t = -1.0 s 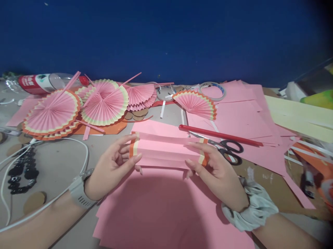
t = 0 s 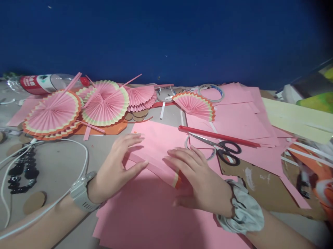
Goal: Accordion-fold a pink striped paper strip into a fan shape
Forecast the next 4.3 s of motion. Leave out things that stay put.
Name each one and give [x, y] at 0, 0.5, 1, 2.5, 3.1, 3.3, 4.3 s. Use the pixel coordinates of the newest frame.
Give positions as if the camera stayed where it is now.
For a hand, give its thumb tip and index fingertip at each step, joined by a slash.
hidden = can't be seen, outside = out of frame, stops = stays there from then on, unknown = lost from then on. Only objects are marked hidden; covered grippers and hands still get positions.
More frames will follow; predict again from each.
pink paper strip with orange and yellow striped ends: [154, 163] [157, 162] [159, 167] [168, 169] [169, 173] [167, 189] [160, 175]
left hand: [144, 159]/[143, 139] [149, 170]/[147, 147] [149, 173]/[151, 163] [147, 169]/[152, 167] [136, 166]/[143, 174] [140, 197]/[154, 186] [152, 179]/[150, 192]
right hand: [173, 199]/[168, 157] [173, 181]/[174, 146] [175, 174]/[174, 158] [188, 167]/[176, 164] [207, 166]/[203, 184] [191, 183]/[175, 173] [174, 176]/[178, 184]

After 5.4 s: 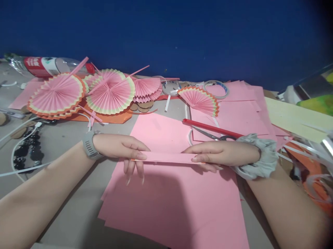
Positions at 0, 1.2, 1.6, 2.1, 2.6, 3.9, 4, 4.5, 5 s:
pink paper strip with orange and yellow striped ends: [168, 158] [173, 164] [170, 156] [168, 153] [166, 155] [166, 147] [166, 148] [164, 141] [168, 140]
left hand: [147, 160]/[154, 167] [152, 156]/[157, 155] [157, 135]/[158, 126] [163, 136]/[162, 146] [162, 138]/[167, 138] [163, 145]/[159, 156] [163, 146]/[162, 153] [157, 138]/[159, 140] [160, 142]/[157, 154]
right hand: [194, 160]/[186, 164] [180, 155]/[176, 171] [171, 150]/[163, 151] [169, 144]/[171, 149] [166, 152]/[164, 146] [167, 148]/[167, 143] [167, 147]/[167, 143] [167, 155]/[162, 153] [170, 145]/[169, 150]

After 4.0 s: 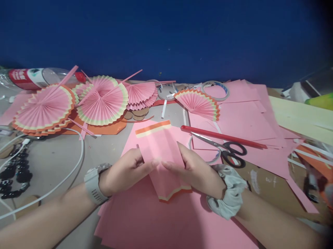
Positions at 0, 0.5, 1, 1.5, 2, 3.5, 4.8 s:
pink paper strip with orange and yellow striped ends: [163, 160] [160, 153] [164, 152] [159, 183] [171, 193] [168, 184] [178, 187]
left hand: [159, 160]/[159, 167] [151, 151]/[155, 152] [156, 156]/[153, 168] [121, 134]/[157, 147] [155, 163]/[141, 176] [158, 164]/[146, 175] [161, 173]/[152, 183]
right hand: [164, 161]/[164, 154] [163, 169]/[159, 165] [167, 158]/[166, 163] [171, 173]/[177, 183] [171, 174]/[173, 182] [167, 164]/[168, 170] [183, 173]/[184, 174]

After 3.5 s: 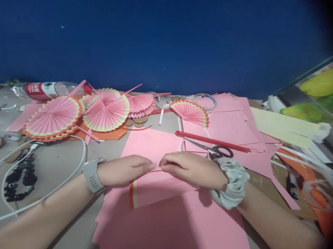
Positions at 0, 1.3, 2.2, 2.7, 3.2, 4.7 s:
pink paper strip with orange and yellow striped ends: [165, 184] [175, 186] [184, 205] [184, 210] [182, 209] [172, 191]
left hand: [157, 165]/[146, 176] [159, 173]/[151, 184] [162, 171]/[148, 181] [160, 170]/[149, 181] [161, 169]/[149, 178] [157, 163]/[153, 170]
right hand: [164, 165]/[165, 172] [179, 174]/[181, 175] [163, 181]/[173, 183] [162, 175]/[174, 182] [161, 175]/[171, 180] [163, 170]/[174, 178]

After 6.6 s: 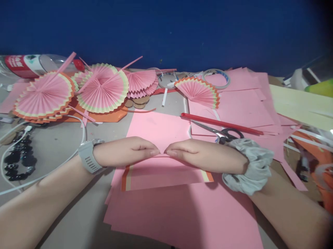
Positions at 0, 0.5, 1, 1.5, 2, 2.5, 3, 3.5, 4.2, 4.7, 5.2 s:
pink paper strip with orange and yellow striped ends: [165, 171] [166, 171] [166, 173] [166, 174] [166, 173] [162, 175] [162, 173] [161, 174] [153, 180] [153, 178] [142, 183]
left hand: [161, 152]/[160, 162] [159, 154]/[161, 161] [159, 155]/[160, 162] [158, 156]/[159, 162] [159, 156]/[156, 162] [159, 155]/[154, 162] [159, 154]/[153, 162] [160, 154]/[154, 162] [160, 163]/[156, 166] [161, 160]/[152, 163] [161, 157]/[151, 163]
right hand: [169, 152]/[172, 163] [169, 152]/[177, 160] [169, 154]/[172, 161] [168, 153]/[173, 162] [169, 154]/[173, 161] [167, 154]/[177, 160] [168, 153]/[180, 159] [171, 153]/[186, 158] [168, 157]/[178, 164] [176, 150]/[183, 158] [164, 150]/[173, 164]

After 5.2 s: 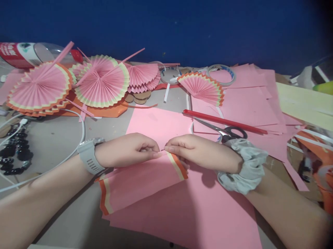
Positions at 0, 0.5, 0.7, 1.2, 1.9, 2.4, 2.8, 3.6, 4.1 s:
pink paper strip with orange and yellow striped ends: [142, 181] [139, 181] [139, 180] [138, 181] [140, 176] [138, 176] [139, 176] [143, 178] [149, 176]
left hand: [161, 154]/[150, 161] [162, 154]/[152, 160] [162, 155]/[152, 159] [160, 151]/[157, 158] [159, 152]/[152, 160] [158, 152]/[154, 160] [159, 152]/[157, 160] [159, 154]/[151, 160] [160, 155]/[149, 161]
right hand: [165, 148]/[174, 161] [163, 149]/[176, 159] [163, 149]/[177, 158] [161, 147]/[165, 157] [164, 149]/[168, 159] [164, 150]/[165, 159] [163, 150]/[168, 158] [161, 150]/[168, 157] [166, 150]/[179, 153]

